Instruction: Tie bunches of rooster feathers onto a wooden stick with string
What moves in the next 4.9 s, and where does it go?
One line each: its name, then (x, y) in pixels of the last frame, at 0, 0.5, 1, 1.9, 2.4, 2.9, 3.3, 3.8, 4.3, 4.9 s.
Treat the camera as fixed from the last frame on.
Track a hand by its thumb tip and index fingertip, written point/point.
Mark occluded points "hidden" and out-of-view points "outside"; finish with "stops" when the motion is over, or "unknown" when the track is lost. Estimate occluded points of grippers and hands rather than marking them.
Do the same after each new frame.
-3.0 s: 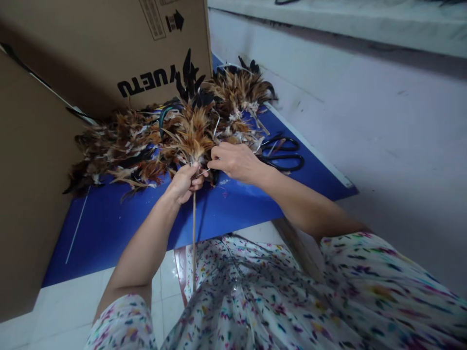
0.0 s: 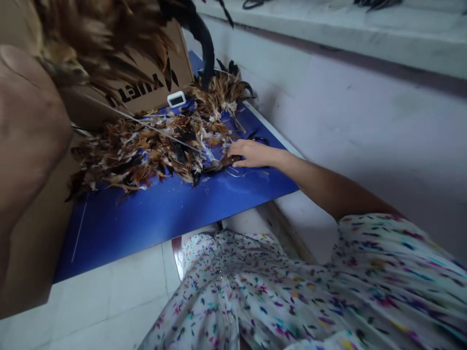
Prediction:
rooster feather duster on wooden stick: hidden hidden hidden (137, 143) (159, 177) (150, 129) (152, 135) (160, 145) (167, 142) (177, 139)
white binding string: hidden hidden hidden (122, 151) (115, 148) (137, 163) (158, 172) (164, 174) (168, 171) (175, 164)
right hand: (233, 165)/(226, 159) (233, 149)/(226, 144) (193, 150)/(188, 132) (134, 131)/(153, 133) (90, 121)/(110, 120) (142, 185)/(143, 186) (166, 176)/(160, 179) (170, 176)/(168, 180) (173, 171)/(170, 176) (174, 162)/(180, 171)

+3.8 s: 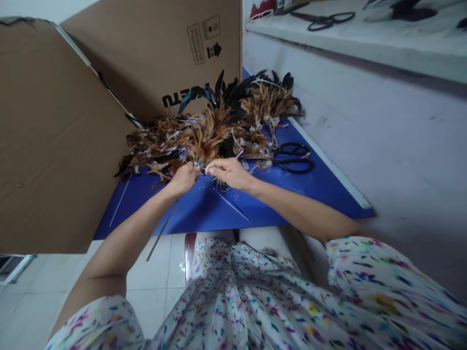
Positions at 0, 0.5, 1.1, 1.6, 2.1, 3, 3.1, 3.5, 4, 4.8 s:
rooster feather duster on wooden stick: (206, 143) (211, 141) (220, 140) (219, 144) (222, 143) (220, 149) (219, 149) (215, 153) stops
white binding string: (204, 169) (205, 167) (213, 163) (211, 163) (213, 165) (217, 173) (216, 173) (216, 174) stops
left hand: (198, 167)/(197, 173) (201, 169)/(202, 170) (213, 170)/(211, 159) (204, 165)/(208, 158) (212, 169)/(210, 162) (211, 176)/(217, 172) (212, 176)/(216, 173) (216, 180)/(215, 174) (215, 179)/(212, 173) (213, 185)/(209, 179)
right hand: (209, 171)/(206, 175) (209, 169)/(206, 172) (213, 160)/(215, 170) (210, 161)/(215, 169) (211, 164)/(217, 171) (221, 172)/(221, 176) (221, 172)/(219, 176) (220, 173)/(216, 175) stops

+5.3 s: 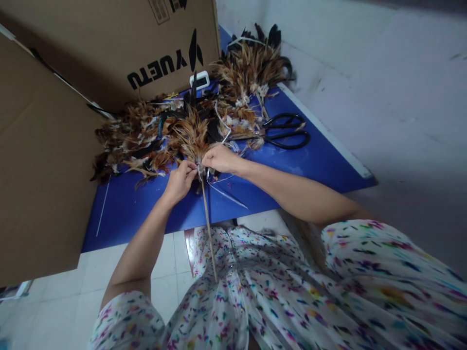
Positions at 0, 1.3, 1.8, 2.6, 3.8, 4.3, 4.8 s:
rooster feather duster on wooden stick: (196, 142) (194, 141) (194, 140) (193, 137) (191, 134) stops
left hand: (196, 172)/(195, 170) (191, 163)/(190, 169) (200, 168)/(190, 164) (193, 161)/(187, 159) (201, 159)/(199, 162) (204, 158)/(204, 164) (201, 161)/(201, 164)

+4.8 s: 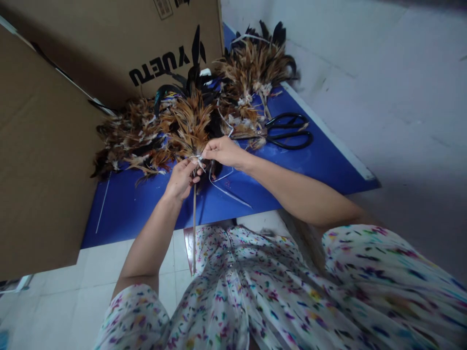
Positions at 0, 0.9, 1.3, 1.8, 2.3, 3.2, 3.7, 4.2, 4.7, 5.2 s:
rooster feather duster on wooden stick: (195, 131) (194, 132) (197, 133) (189, 132) (180, 128) (181, 172) (182, 92) (181, 112) (178, 118) (181, 125)
white binding string: (199, 159) (199, 159) (199, 163) (192, 163) (172, 158) (144, 152) (161, 136) (172, 144) (175, 143) (177, 143)
small loose brown feather tuft: hidden hidden hidden hidden hidden hidden (212, 203) (211, 204) (209, 153) (209, 154)
left hand: (201, 160)/(202, 163) (198, 161)/(196, 166) (201, 161)/(199, 166) (186, 163)/(185, 166) (155, 167)/(164, 164) (113, 181)/(127, 181) (156, 139)/(158, 135) (176, 142)/(169, 151) (180, 144)/(172, 151) unknown
right hand: (203, 155)/(203, 159) (209, 153)/(206, 155) (207, 160)/(202, 161) (202, 165)/(199, 170) (184, 152)/(184, 157) (143, 131)/(152, 130) (187, 142)/(187, 140) (219, 199)/(201, 188) (213, 153)/(215, 144) (266, 235)/(258, 230)

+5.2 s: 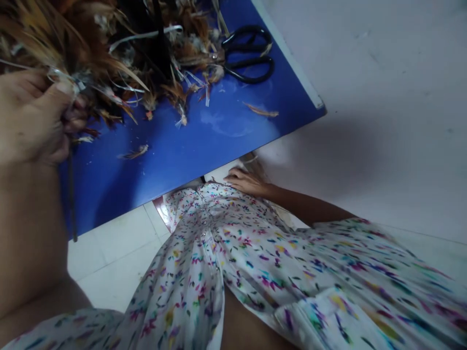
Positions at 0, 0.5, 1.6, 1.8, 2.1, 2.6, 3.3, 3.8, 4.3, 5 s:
rooster feather duster on wooden stick: (57, 29) (74, 47) outside outside (103, 20) (117, 34) (127, 44) (129, 50) (126, 48) (133, 70)
white binding string: (72, 77) (80, 79) (109, 80) (121, 82) (130, 93) (129, 96) (137, 103) (144, 100) (147, 105) (149, 113)
right hand: (232, 185)/(225, 183) (217, 184)/(217, 191) (126, 92)/(127, 65) (132, 86)/(139, 87) (136, 94)/(134, 101) (129, 88)/(140, 103) (136, 95)/(144, 104) (142, 97)/(151, 107) (151, 99)/(146, 108) (155, 106)/(152, 115)

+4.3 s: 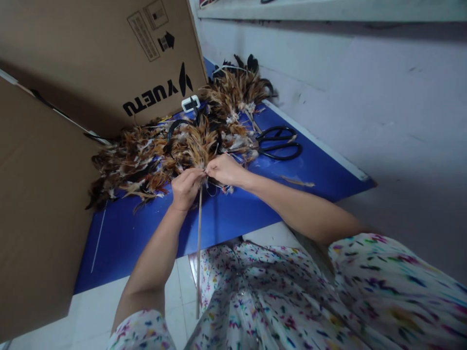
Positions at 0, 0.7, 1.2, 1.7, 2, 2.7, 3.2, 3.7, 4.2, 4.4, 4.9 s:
rooster feather duster on wooden stick: (201, 148) (202, 157) (202, 158) (203, 159) (202, 158) (203, 158) (203, 157) stops
white binding string: (205, 175) (206, 180) (208, 183) (209, 184) (210, 179) stops
left hand: (203, 175)/(205, 176) (202, 172)/(199, 175) (208, 179)/(202, 178) (207, 180)/(209, 181) (206, 180)/(206, 181) (208, 180)/(204, 181) (210, 181)/(203, 182) (204, 185)/(207, 185) stops

